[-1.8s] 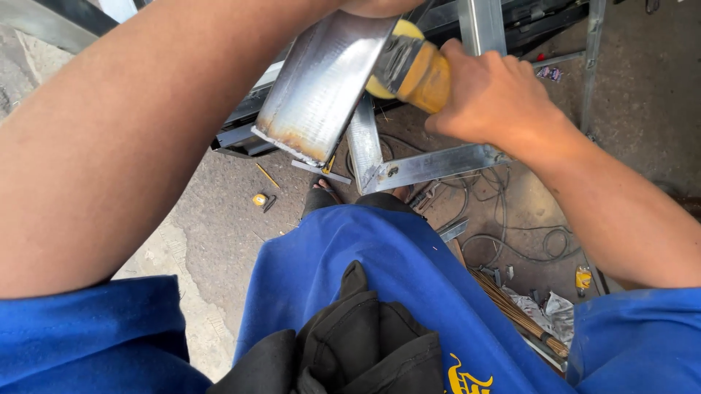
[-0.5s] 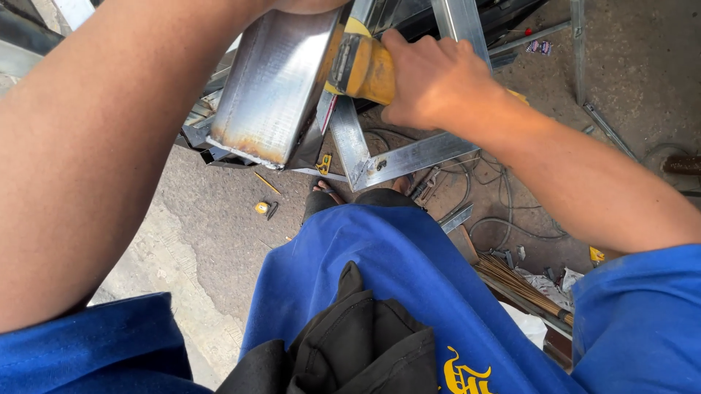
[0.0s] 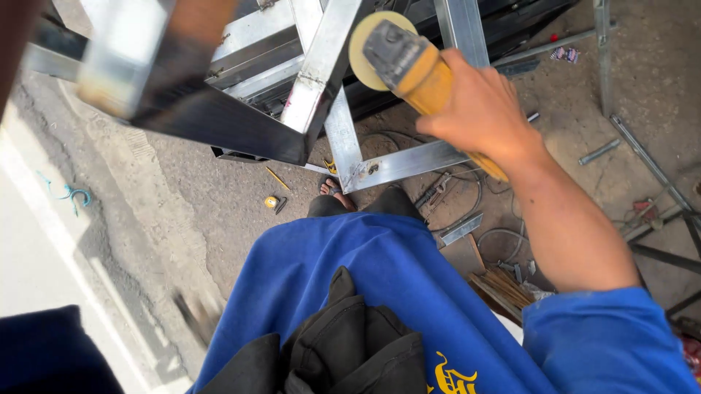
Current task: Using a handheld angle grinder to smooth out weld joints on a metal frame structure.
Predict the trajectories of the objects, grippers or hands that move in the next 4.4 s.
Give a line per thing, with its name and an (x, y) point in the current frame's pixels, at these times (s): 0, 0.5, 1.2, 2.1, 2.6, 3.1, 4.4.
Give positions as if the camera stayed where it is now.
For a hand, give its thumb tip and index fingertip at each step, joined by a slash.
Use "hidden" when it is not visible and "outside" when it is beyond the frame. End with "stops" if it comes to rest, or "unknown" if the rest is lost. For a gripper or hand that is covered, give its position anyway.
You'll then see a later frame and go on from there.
yellow angle grinder: (432, 88) (474, 128) (411, 125) (361, 101) (369, 90) (357, 83) (345, 76)
welded zigzag steel tube frame: hidden (207, 134) (227, 126) (185, 105) stops
right hand: (421, 129)/(439, 72) (460, 157)/(481, 124) (393, 153)/(417, 111) (338, 112)/(375, 86) (352, 100)/(377, 78) (354, 92)/(372, 70) (346, 94)/(355, 54)

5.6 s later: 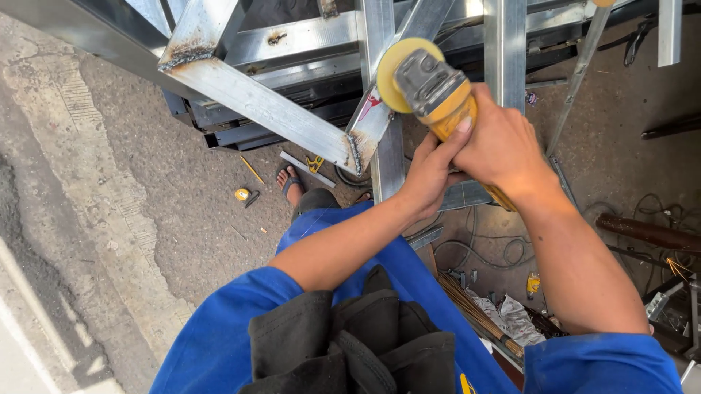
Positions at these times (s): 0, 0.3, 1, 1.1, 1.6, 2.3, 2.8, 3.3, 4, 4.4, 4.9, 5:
yellow angle grinder: (453, 117) (457, 115) (465, 112) (462, 114) (469, 71) (463, 100) (450, 109) (450, 105) (445, 102) (442, 99) stops
left hand: (465, 124)/(471, 119) (468, 126)/(474, 117) (481, 122)/(482, 121) (481, 123)/(480, 121) (463, 124)/(474, 102) (480, 105)/(482, 88) (478, 108)/(465, 107) (475, 105)/(468, 104) (470, 106)/(467, 108) (466, 100)/(464, 103) stops
right hand: (455, 138)/(465, 98) (458, 138)/(470, 98) (470, 138)/(474, 100) (466, 137)/(474, 104) (489, 67)/(487, 53) (465, 124)/(482, 88) (464, 120)/(464, 89) (462, 117)/(465, 87) (458, 118)/(465, 88) (451, 113)/(460, 83) (449, 108)/(460, 79) (449, 107)/(460, 79)

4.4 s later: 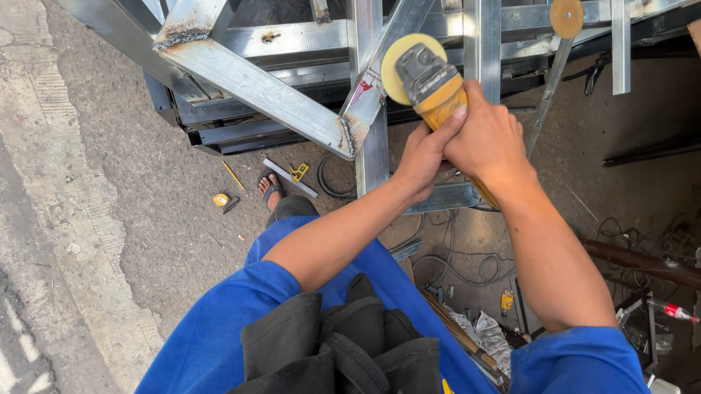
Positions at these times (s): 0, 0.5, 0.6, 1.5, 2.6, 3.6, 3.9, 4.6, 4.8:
yellow angle grinder: (444, 105) (442, 102) (442, 102) (436, 96) (424, 74) (442, 90) (436, 78) (429, 78) (432, 73)
left hand: (467, 105)/(461, 112) (465, 101)/(459, 110) (465, 102)/(458, 110) (453, 103)/(461, 109) (438, 80)/(446, 87) (464, 89)/(462, 103) (452, 82)/(461, 98) (447, 84)/(458, 93) (450, 77)/(460, 92)
right hand: (453, 117)/(460, 92) (451, 112)/(460, 89) (451, 112)/(460, 89) (441, 123)/(456, 90) (422, 92)/(439, 64) (449, 102)/(460, 78) (442, 98)/(459, 71) (435, 99)/(449, 72) (440, 95)/(457, 72)

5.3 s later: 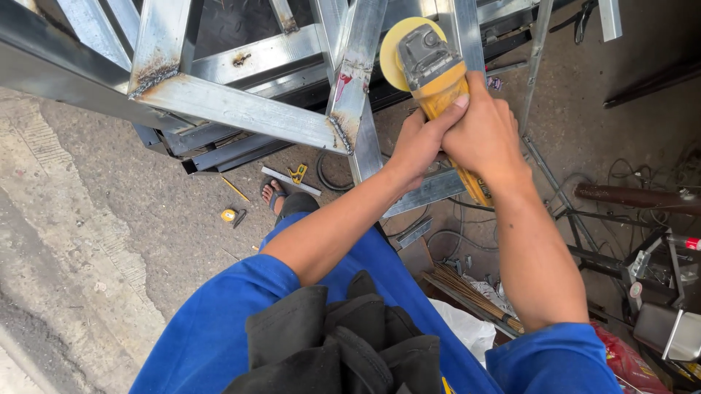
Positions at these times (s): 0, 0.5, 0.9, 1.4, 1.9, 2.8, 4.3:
yellow angle grinder: (445, 96) (452, 83) (461, 85) (449, 151) (431, 158) (397, 184) (523, 251)
welded zigzag steel tube frame: (243, 111) (243, 111) (243, 111) (243, 111) (243, 111) (243, 111) (346, 139)
left hand: (464, 100)/(468, 107) (476, 85)/(471, 86) (490, 85)/(475, 84) (485, 141)/(448, 141) (448, 149)/(426, 159) (409, 179)/(398, 184) (370, 163)/(352, 121)
right hand: (452, 122)/(461, 92) (460, 103)/(464, 67) (473, 97)/(467, 68) (440, 169)/(446, 134) (425, 173)/(430, 145) (398, 203)/(402, 175) (519, 258)/(509, 230)

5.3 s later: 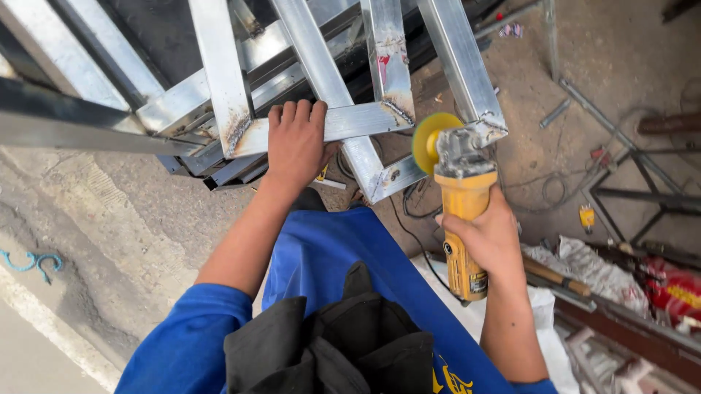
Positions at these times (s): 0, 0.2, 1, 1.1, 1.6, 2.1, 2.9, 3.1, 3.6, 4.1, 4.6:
yellow angle grinder: (464, 201) (447, 185) (434, 154) (436, 151) (443, 149) (449, 142) (444, 158) (438, 154) (438, 136) stops
right hand: (440, 219)/(472, 193) (421, 202)/(458, 181) (408, 171)/(451, 157) (409, 168)/(456, 150) (414, 168)/(465, 150) (421, 163)/(470, 150) (419, 175)/(461, 161) (413, 172)/(454, 156) (413, 163)/(453, 142) (410, 168)/(450, 134) (405, 154)/(457, 127)

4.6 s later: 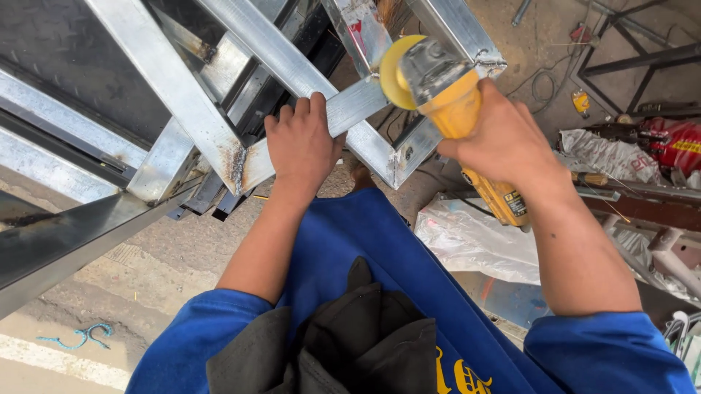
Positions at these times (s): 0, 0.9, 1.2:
yellow angle grinder: (457, 112) (503, 108) (496, 112)
right hand: (430, 149)/(471, 97) (497, 124)/(475, 109) (503, 108)/(469, 121)

